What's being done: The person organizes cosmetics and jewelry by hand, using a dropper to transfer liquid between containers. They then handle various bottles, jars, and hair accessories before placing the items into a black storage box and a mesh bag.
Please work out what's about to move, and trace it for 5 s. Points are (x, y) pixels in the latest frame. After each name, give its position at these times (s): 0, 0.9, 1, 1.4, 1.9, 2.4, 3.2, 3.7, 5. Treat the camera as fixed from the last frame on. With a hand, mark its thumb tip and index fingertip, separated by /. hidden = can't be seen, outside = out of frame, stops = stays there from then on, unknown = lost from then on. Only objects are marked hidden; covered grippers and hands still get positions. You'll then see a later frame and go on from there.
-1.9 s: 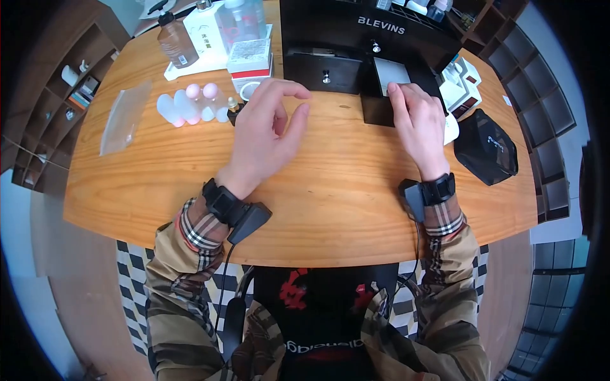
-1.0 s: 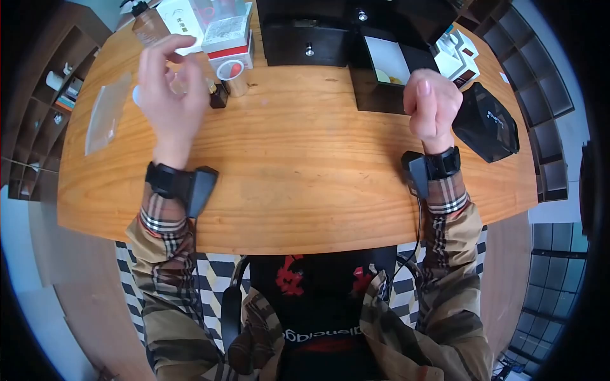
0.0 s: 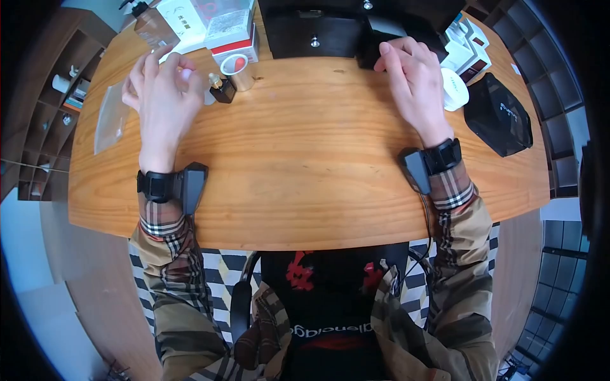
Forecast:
black drawer with metal knob: (393, 40) (388, 44) (383, 43) (398, 40) (398, 40) (398, 40) (398, 40) (392, 40) (398, 57)
clear bottle with round pink cap: (196, 84) (184, 68) (185, 65) (274, 104) (319, 99) (369, 57) (354, 57) (327, 60) (327, 60)
left hand: (195, 74)/(186, 67) (185, 51)/(162, 60) (179, 47)/(159, 56) (276, 92)/(263, 79) (312, 104)/(322, 74) (235, 65)/(233, 56) (233, 63)/(228, 54) (239, 63)/(233, 50) (245, 68)/(244, 47)
right hand: (384, 48)/(389, 67) (386, 50)/(385, 37) (384, 51)/(384, 33) (362, 68)/(357, 58) (325, 118)/(325, 92) (366, 71)/(381, 64) (357, 78)/(364, 61) (394, 57)/(398, 55) (396, 78)/(411, 89)

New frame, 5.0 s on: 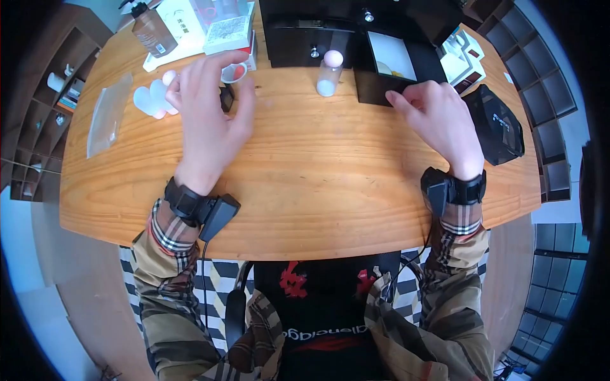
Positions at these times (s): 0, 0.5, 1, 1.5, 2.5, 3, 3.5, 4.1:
black drawer with metal knob: (398, 70) (402, 84) stops
clear bottle with round pink cap: (330, 73) (330, 73) (335, 82) (415, 45) (423, 73) (420, 61) stops
left hand: (246, 80)/(246, 58) (253, 85)/(251, 65) (258, 86)/(259, 63) (259, 87)/(256, 67) (258, 89)/(257, 67) stops
right hand: (397, 93)/(410, 104) (386, 83)/(389, 83) (344, 76)/(342, 63) (435, 42)/(443, 32) (432, 63)/(436, 68) (427, 70)/(423, 65) (425, 65)/(430, 58) (419, 102)/(431, 84)

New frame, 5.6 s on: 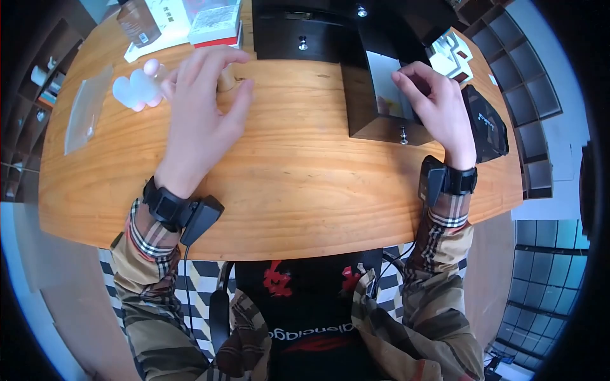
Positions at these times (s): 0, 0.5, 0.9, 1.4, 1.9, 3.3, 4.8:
black drawer with metal knob: (389, 99) (389, 99) (389, 99) (389, 99) (389, 99) (401, 88) (389, 56)
clear bottle with round pink cap: hidden hidden (414, 89) (421, 75) (342, 67) (199, 64) hidden
black mesh cosmetic bag: (487, 125) (487, 125) (487, 125) (487, 125) (487, 125) (487, 125) (474, 126)
left hand: (245, 84)/(246, 61) (249, 85)/(250, 60) (249, 83)/(249, 60) (249, 81)/(250, 59) (283, 91)/(285, 51) (200, 52)/(187, 47) (227, 64)/(228, 57)
right hand: (398, 74)/(404, 79) (395, 81)/(407, 82) (400, 87)/(408, 84) (438, 54)/(441, 57) (369, 93)/(387, 75) (381, 115)/(402, 133) (472, 92)/(479, 94)

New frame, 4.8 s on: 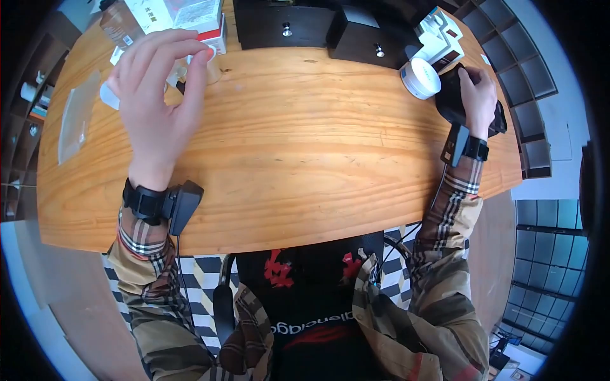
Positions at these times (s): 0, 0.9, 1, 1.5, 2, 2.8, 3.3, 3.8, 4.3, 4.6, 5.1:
clear bottle with round pink cap: hidden hidden hidden (166, 63) (166, 63) (166, 63) (166, 63) (170, 62) (171, 42) (244, 72) (270, 112)
black mesh cosmetic bag: (467, 102) (427, 126) (409, 115) (341, 96) (309, 99) (302, 102) (325, 110) stops
left hand: (203, 55)/(202, 48) (219, 53)/(214, 50) (225, 58)/(217, 56) (255, 95)/(249, 71) (234, 73)/(239, 54) (235, 77)/(245, 49) (156, 46)/(150, 30) (169, 54)/(154, 49) (171, 44)/(151, 29) (242, 90)/(235, 53) (258, 126)/(270, 103)
right hand: (462, 68)/(470, 69) (405, 90)/(422, 106) (388, 111)/(398, 99) (403, 51)/(397, 38) (399, 76)/(371, 57) (383, 61)/(375, 61) (417, 45)/(404, 49) (412, 44)/(393, 50) (408, 46)/(392, 48) (405, 41)/(389, 43) (402, 40)/(388, 44)

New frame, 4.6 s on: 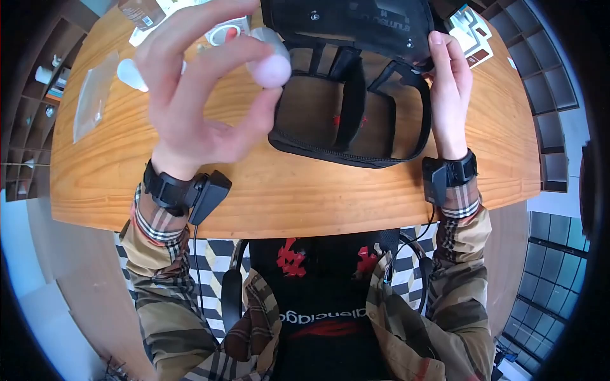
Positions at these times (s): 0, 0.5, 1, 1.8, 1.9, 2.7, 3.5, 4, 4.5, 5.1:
clear bottle with round pink cap: (268, 57) (294, 99) (314, 102) (314, 102) (314, 102) (314, 102) (314, 102) (329, 109) stops
clear bottle with round pink cap: (158, 56) (158, 56) (158, 56) (170, 58) (170, 58) (303, 85) (306, 103) stops
left hand: (265, 75)/(259, 36) (280, 113)/(295, 90) (269, 95)/(284, 69) (165, 45)/(145, 40) (166, 48)/(144, 44) (269, 96)/(257, 54) (278, 97)/(279, 78) (336, 181)/(302, 139) (336, 188)/(320, 124) (135, 38)/(117, 40)

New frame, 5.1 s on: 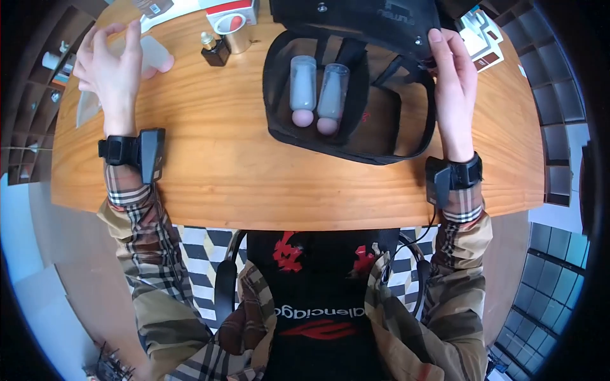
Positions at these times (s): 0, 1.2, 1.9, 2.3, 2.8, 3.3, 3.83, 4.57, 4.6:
frosted squeeze tube with pink cap: (143, 67) hidden (221, 45) (287, 70) (283, 77) (286, 82) (288, 83) (283, 80) (280, 80)
left hand: (137, 23)/(120, 25) (155, 44)/(134, 38) (218, 47)/(198, 14) (269, 78)/(279, 53) (272, 89)/(286, 73) (281, 96)/(284, 75) (269, 92)/(271, 72) (286, 78)/(290, 60) (286, 78)/(291, 59)

